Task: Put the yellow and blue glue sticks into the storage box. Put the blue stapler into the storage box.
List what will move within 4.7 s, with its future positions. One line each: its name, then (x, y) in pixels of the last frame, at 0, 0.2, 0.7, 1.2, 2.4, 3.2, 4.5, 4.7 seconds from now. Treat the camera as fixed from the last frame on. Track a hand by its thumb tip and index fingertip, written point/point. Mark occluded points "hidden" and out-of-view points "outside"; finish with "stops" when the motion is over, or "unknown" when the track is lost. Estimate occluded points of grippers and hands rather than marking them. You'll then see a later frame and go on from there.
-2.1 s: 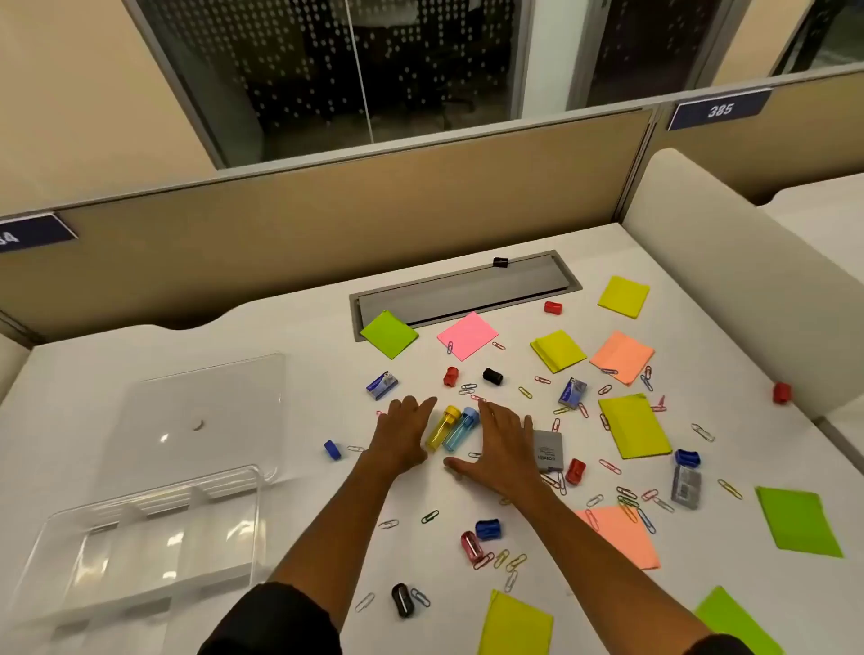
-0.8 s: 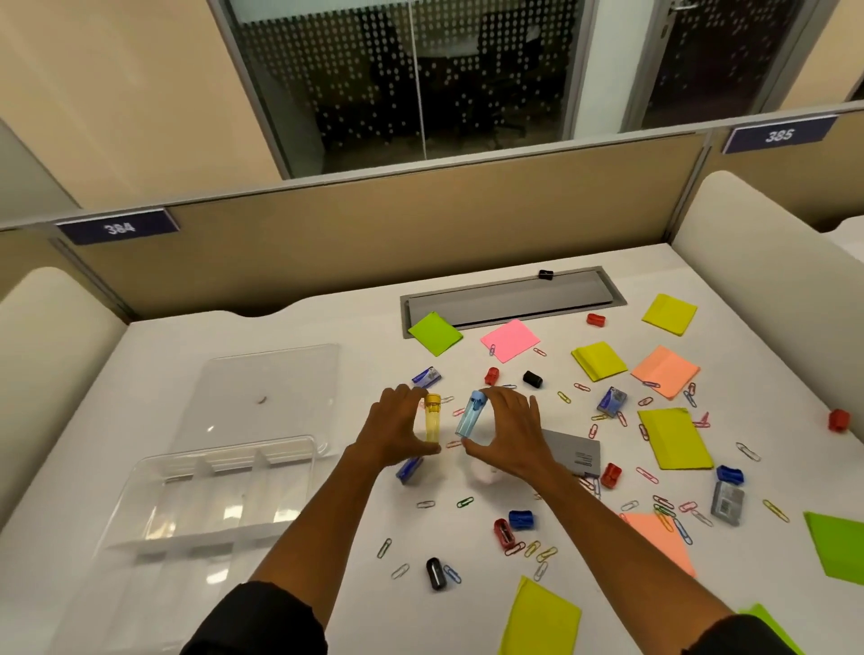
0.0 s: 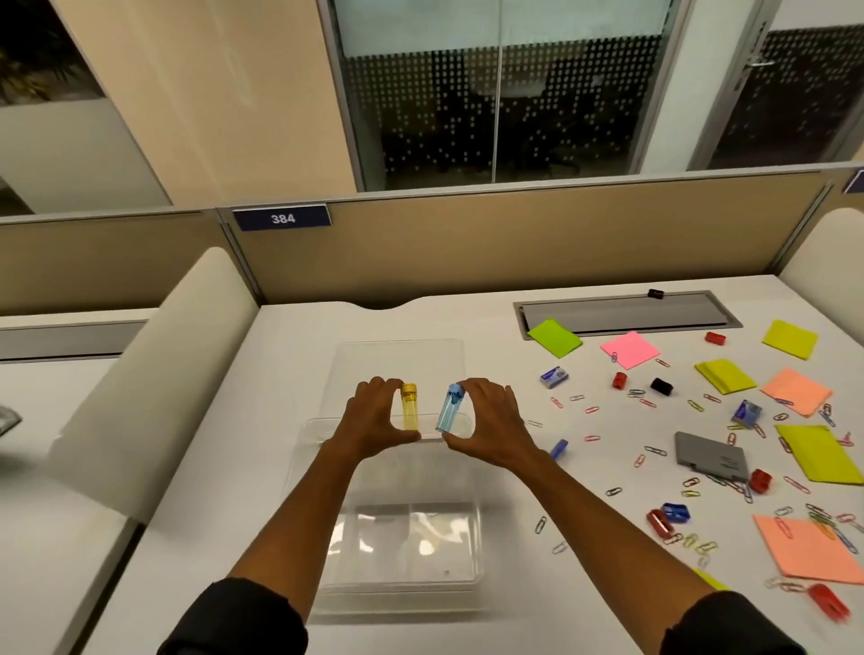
yellow glue stick: (409, 405) (371, 413) (319, 444) (321, 449) (337, 464) stops
light blue glue stick: (450, 406) (407, 416) (343, 444) (341, 455) hidden (352, 469) stops
small blue staple box: (558, 450) (558, 450) (558, 450) (558, 450) (558, 450) (558, 450) (538, 419) (530, 410)
left hand: (421, 434)/(403, 386) (380, 441)/(365, 393) (328, 470)/(312, 422) (325, 478)/(313, 425) (431, 434)/(424, 402) (534, 454)/(532, 416) (546, 439)/(539, 406) (540, 429)/(529, 398)
right hand: (442, 433)/(459, 385) (399, 442)/(415, 394) (335, 473)/(351, 420) (335, 484)/(345, 429) (443, 439)/(469, 399) (558, 460)/(583, 421) (578, 397)/(582, 369) (561, 385)/(566, 359)

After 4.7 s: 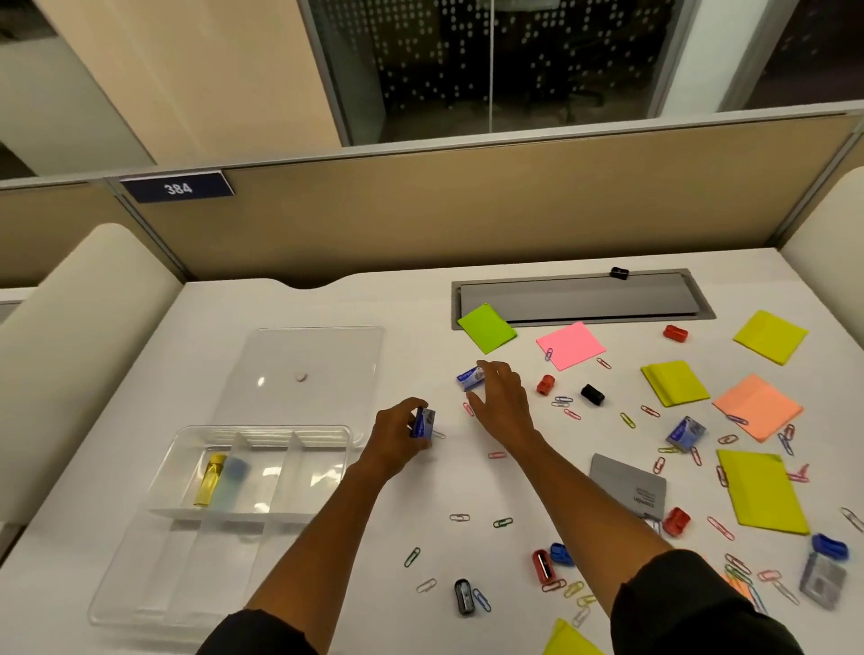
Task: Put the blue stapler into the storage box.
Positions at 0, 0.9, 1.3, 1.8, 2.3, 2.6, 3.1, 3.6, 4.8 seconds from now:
small blue staple box: (424, 423) (407, 415) (331, 429) (239, 466) (247, 477) (248, 489) (225, 495) stops
small blue staple box: (471, 378) (451, 387) (380, 402) (294, 441) (286, 459) (282, 459) (269, 464) (254, 476) (259, 480)
left hand: (431, 446)/(426, 408) (413, 438)/(402, 395) (344, 452)/(326, 410) (253, 484)/(241, 442) (256, 494)/(253, 452) (251, 493)/(250, 447) (205, 472)/(207, 448) (191, 476)/(194, 452) (166, 480)/(171, 454)
right hand: (468, 393)/(481, 361) (443, 407)/(454, 368) (367, 430)/(374, 385) (270, 473)/(278, 427) (258, 488)/(270, 443) (252, 488)/(263, 443) (252, 494)/(244, 450) (233, 499)/(229, 459) (228, 502)/(229, 459)

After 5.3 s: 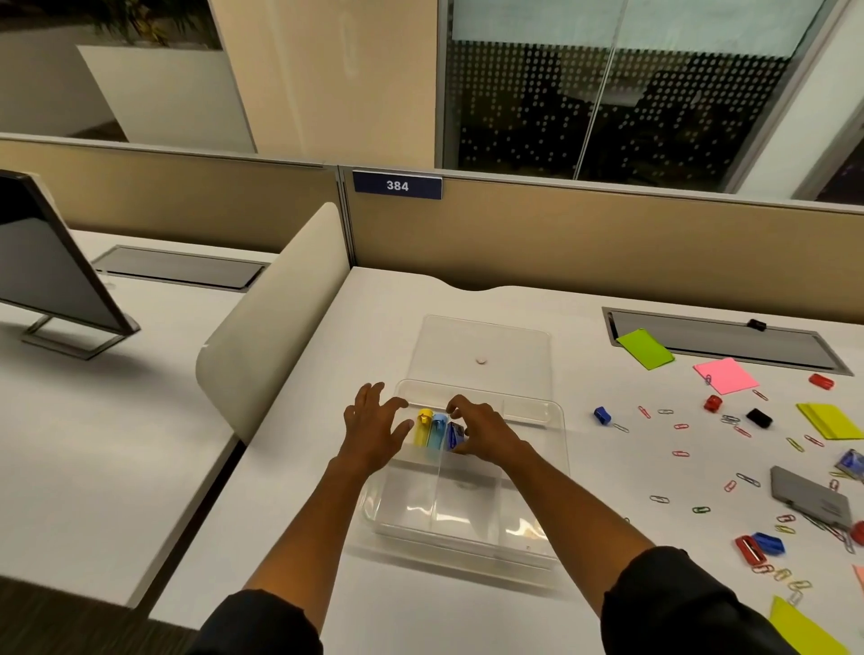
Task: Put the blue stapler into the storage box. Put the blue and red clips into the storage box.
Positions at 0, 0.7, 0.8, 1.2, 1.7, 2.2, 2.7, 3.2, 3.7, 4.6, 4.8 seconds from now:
blue staple box: (852, 463) (852, 463) (852, 463) (852, 463) (852, 463) (852, 463) (852, 463) (861, 470) outside outside (862, 501)
left hand: (410, 420)/(404, 401) (493, 402)/(485, 371) (516, 403)/(508, 370) (625, 436)/(621, 399) (764, 467)/(757, 431) (852, 486)/(845, 451) outside outside outside outside outside
right hand: (449, 451)/(449, 414) (531, 408)/(544, 376) (559, 412)/(575, 380) (685, 451)/(711, 424) (837, 492)/outside outside outside outside outside outside outside

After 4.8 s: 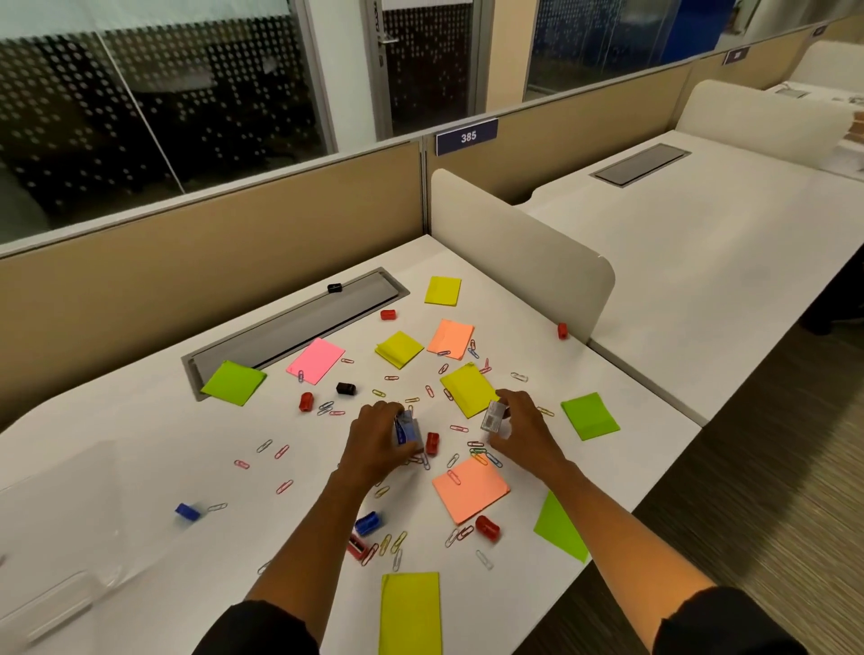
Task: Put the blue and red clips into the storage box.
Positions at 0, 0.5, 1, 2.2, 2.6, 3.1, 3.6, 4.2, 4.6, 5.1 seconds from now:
blue staple box: (406, 429) (301, 465) (105, 554) outside outside outside outside outside stops
grey and blue staple box: (495, 417) (390, 431) (212, 509) outside outside outside stops
left hand: (421, 444)/(403, 409) (316, 481)/(294, 447) (117, 580)/(88, 542) outside outside outside outside outside (93, 625)/(90, 599) (188, 572)/(182, 543)
right hand: (487, 440)/(499, 393) (383, 461)/(388, 414) (213, 546)/(200, 498) outside outside outside outside (18, 651)/(20, 597) (162, 592)/(166, 543) (316, 562)/(313, 522)

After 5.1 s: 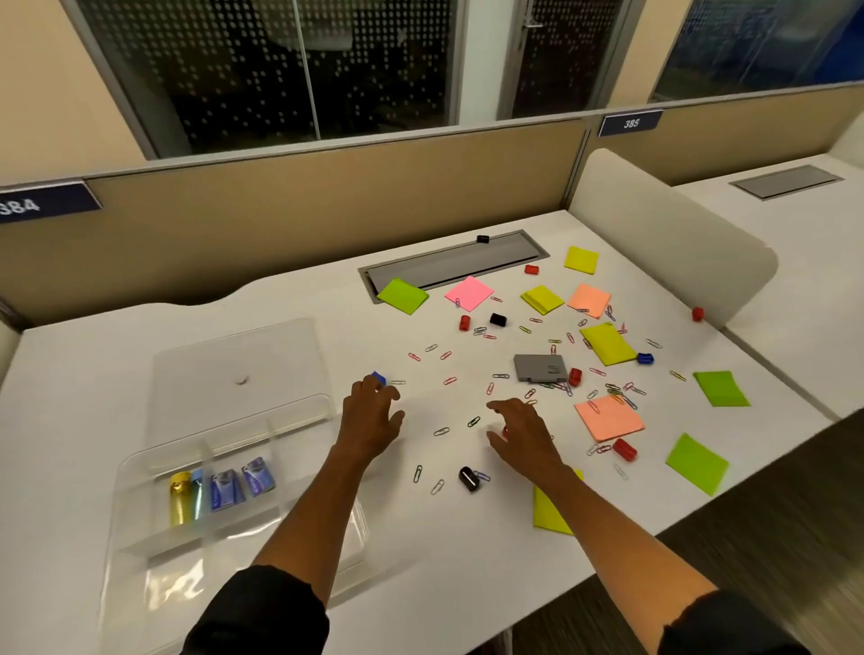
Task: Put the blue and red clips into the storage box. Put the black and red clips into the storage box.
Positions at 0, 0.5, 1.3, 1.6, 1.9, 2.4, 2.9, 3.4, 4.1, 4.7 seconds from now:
blue sharpener: (379, 380) (385, 387) (394, 400) (357, 392) (295, 411) (287, 444) (296, 478) stops
red sharpener: (509, 438) (510, 439) (485, 410) (420, 399) (336, 407) (307, 435) (317, 451) stops
black sharpener: (470, 478) (470, 478) (470, 478) (470, 478) (470, 478) (470, 478) (470, 478) (470, 478) (466, 478) (441, 431)
blue sharpener: (522, 422) (522, 422) (522, 422) (522, 422) (522, 422) (522, 422) (522, 422) (522, 422) (522, 423) (495, 412)
left hand: (402, 411)/(395, 392) (401, 401)/(396, 373) (400, 403)/(396, 402) (368, 397)/(368, 389) (308, 417)/(306, 404) (296, 447)/(293, 437) (299, 437)/(291, 423) (393, 412)/(387, 398) (483, 499)/(472, 468) (451, 442)/(450, 421)
right hand: (493, 432)/(490, 404) (511, 437)/(501, 425) (478, 416)/(476, 398) (413, 410)/(412, 389) (330, 419)/(326, 397) (296, 441)/(293, 429) (321, 426)/(314, 402) (433, 397)/(427, 377) (518, 426)/(522, 407) (493, 422)/(494, 404)

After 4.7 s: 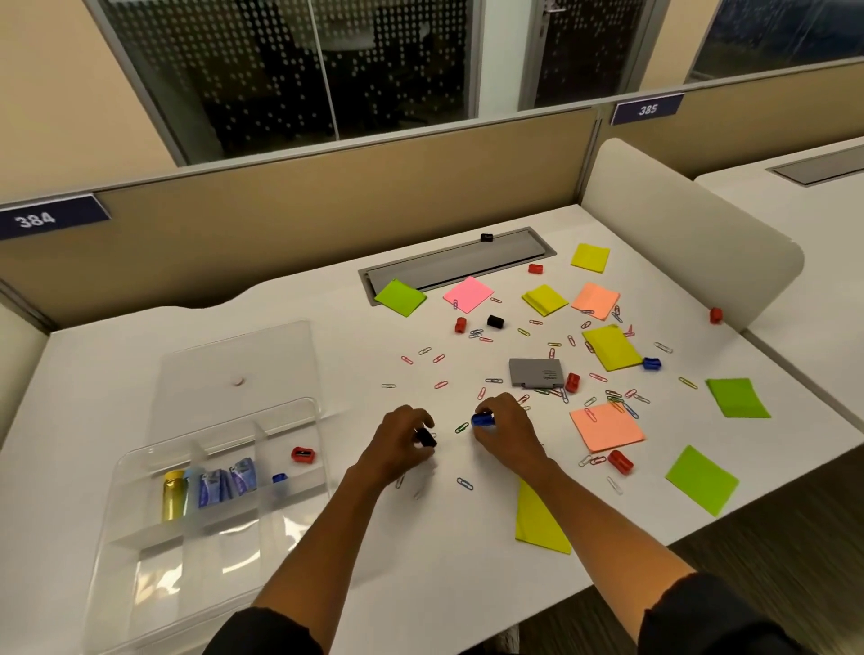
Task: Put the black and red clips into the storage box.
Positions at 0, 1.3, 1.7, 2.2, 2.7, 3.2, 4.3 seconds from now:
black sharpener: (425, 436) (276, 453) (279, 456) stops
blue sharpener: (483, 419) (298, 459) (298, 469) stops
left hand: (430, 449)/(431, 428) (281, 457)/(272, 431) (296, 437)/(288, 412) (386, 401)/(383, 382) (446, 374)/(442, 356) (458, 345)/(456, 320) (469, 344)/(458, 333)
right hand: (478, 429)/(481, 411) (288, 461)/(289, 438) (322, 429)/(321, 407) (421, 390)/(421, 372) (492, 355)/(488, 341) (505, 338)/(495, 311) (491, 345)/(491, 330)

